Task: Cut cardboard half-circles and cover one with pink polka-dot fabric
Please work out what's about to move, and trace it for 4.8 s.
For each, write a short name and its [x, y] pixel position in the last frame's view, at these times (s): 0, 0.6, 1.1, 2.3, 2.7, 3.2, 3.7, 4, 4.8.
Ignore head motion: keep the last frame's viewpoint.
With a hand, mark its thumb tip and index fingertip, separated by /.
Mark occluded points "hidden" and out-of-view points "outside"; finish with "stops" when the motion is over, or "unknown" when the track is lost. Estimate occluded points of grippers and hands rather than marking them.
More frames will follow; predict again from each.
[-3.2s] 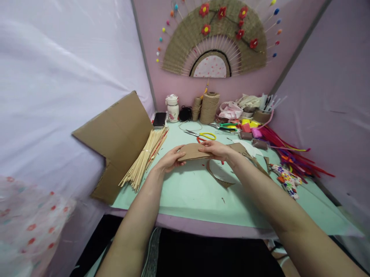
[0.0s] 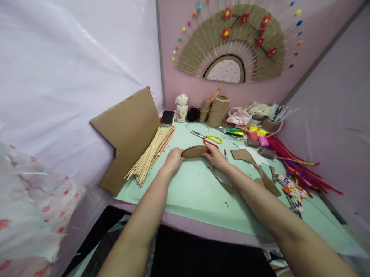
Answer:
stacked cardboard half-circles: [195, 152] [198, 143] [196, 148] [198, 150] [198, 149] [197, 148] [199, 149] [204, 154] [211, 158]
left hand: [185, 158]/[185, 158] [191, 144]/[191, 140] [188, 141]/[191, 140] [194, 146]/[193, 143] [193, 146]/[193, 143] [189, 143]/[189, 139] [191, 143]/[191, 140] [196, 148]/[195, 145] [207, 159]/[207, 157]
right hand: [202, 154]/[204, 152] [204, 148]/[203, 144] [201, 154]/[199, 150] [202, 155]/[201, 148] [203, 155]/[202, 146] [205, 155]/[205, 150] [212, 150]/[210, 147] [210, 148]/[209, 151] [221, 154]/[217, 150]

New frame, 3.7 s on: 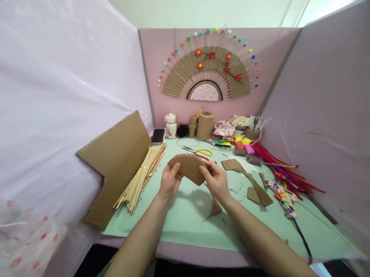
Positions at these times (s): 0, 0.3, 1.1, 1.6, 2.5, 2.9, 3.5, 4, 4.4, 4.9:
stacked cardboard half-circles: [189, 167] [195, 171] [202, 174] [202, 174] [198, 173] [198, 175] [193, 172] [182, 165] stops
left hand: [180, 162]/[180, 158] [186, 166]/[185, 163] [198, 176]/[198, 173] [198, 177]/[198, 174] [196, 177]/[196, 170] [198, 174]/[196, 172] [194, 171]/[193, 170] [182, 165]/[181, 163] stops
right hand: [200, 167]/[199, 164] [200, 164]/[200, 167] [210, 169]/[207, 165] [211, 169]/[208, 166] [209, 174]/[209, 165] [208, 166]/[208, 167] [199, 168]/[200, 171] [187, 181]/[190, 169] [188, 179]/[189, 169] [189, 175]/[193, 176]

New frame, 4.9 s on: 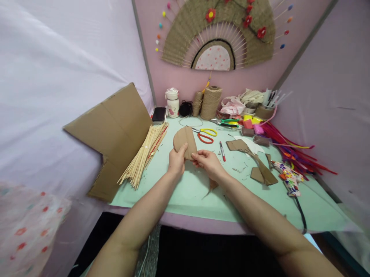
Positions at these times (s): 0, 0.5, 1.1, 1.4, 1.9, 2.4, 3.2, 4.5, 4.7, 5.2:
stacked cardboard half-circles: [185, 142] [189, 147] [192, 142] [203, 150] [206, 153] [204, 156] [202, 151] [195, 152] [187, 147] [186, 147]
left hand: [187, 143]/[185, 142] [180, 141]/[188, 141] [195, 148]/[193, 148] [205, 158]/[204, 157] [208, 160]/[207, 157] [206, 160]/[204, 161] [204, 157]/[201, 160] [196, 152]/[196, 148] [189, 148]/[190, 144] [188, 147]/[189, 145]
right hand: [191, 154]/[195, 156] [193, 156]/[198, 157] [198, 151]/[199, 150] [214, 142]/[209, 138] [217, 141]/[215, 140] [214, 140]/[213, 139] [210, 146]/[213, 129] [200, 141]/[199, 143] [196, 158]/[195, 144] [195, 159]/[192, 148]

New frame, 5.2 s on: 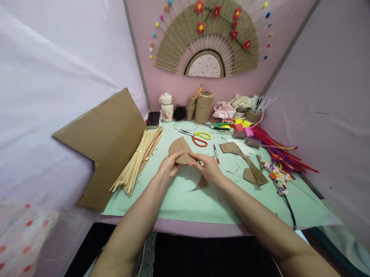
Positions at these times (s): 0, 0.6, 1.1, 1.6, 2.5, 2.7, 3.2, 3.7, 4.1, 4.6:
stacked cardboard half-circles: [181, 151] [180, 149] [179, 148] [175, 143] [166, 140] [167, 139] [168, 140] [169, 140] [170, 141] [173, 142]
scissors with red and yellow handles: [197, 137] [197, 137] [197, 137] [198, 146] [202, 168] [202, 168] [204, 168] stops
left hand: [183, 151]/[184, 149] [182, 150]/[181, 148] [182, 148]/[179, 146] [177, 145]/[172, 140] [169, 141]/[165, 136] [170, 142]/[167, 136] [170, 143]/[167, 137] [171, 143]/[168, 138] [172, 143]/[169, 139] [175, 144]/[171, 138]

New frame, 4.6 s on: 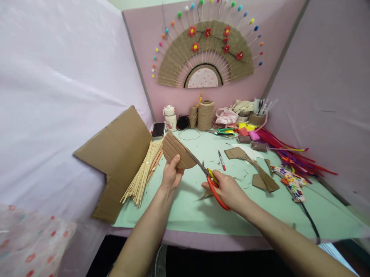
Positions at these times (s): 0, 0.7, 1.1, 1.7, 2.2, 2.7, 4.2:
stacked cardboard half-circles: [177, 152] [182, 154] [182, 154] [183, 154] [189, 157] [189, 157] [193, 159]
left hand: [179, 154]/[175, 148] [183, 156]/[179, 149] [184, 156]/[181, 150] [186, 158]/[183, 150] [191, 160]/[190, 153] [192, 161]/[190, 153] [197, 164]/[195, 153]
right hand: [203, 182]/[215, 185] [202, 181]/[213, 183] [203, 179]/[211, 186] [203, 183]/[213, 186] [202, 177]/[211, 185] [202, 179]/[209, 184] [202, 171]/[212, 181]

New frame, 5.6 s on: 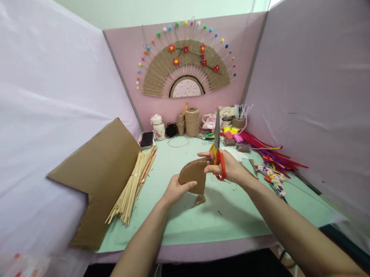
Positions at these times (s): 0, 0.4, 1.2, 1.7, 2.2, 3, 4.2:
stacked cardboard half-circles: [194, 175] [193, 178] [193, 189] [186, 189] [189, 191] [192, 197] [200, 202]
scissors with red and yellow handles: [217, 151] [210, 157] [208, 170] [226, 175] [231, 187] [233, 196] [238, 202]
left hand: [196, 182]/[196, 176] [195, 185]/[198, 177] [199, 188]/[200, 180] [191, 189]/[187, 188] [194, 193]/[192, 190] [198, 202]/[198, 197] [203, 212]/[205, 206]
right hand: [201, 169]/[211, 161] [198, 170]/[209, 165] [197, 181]/[206, 178] [221, 197]/[224, 177] [231, 217]/[232, 188] [226, 208]/[237, 198] [232, 218]/[245, 204]

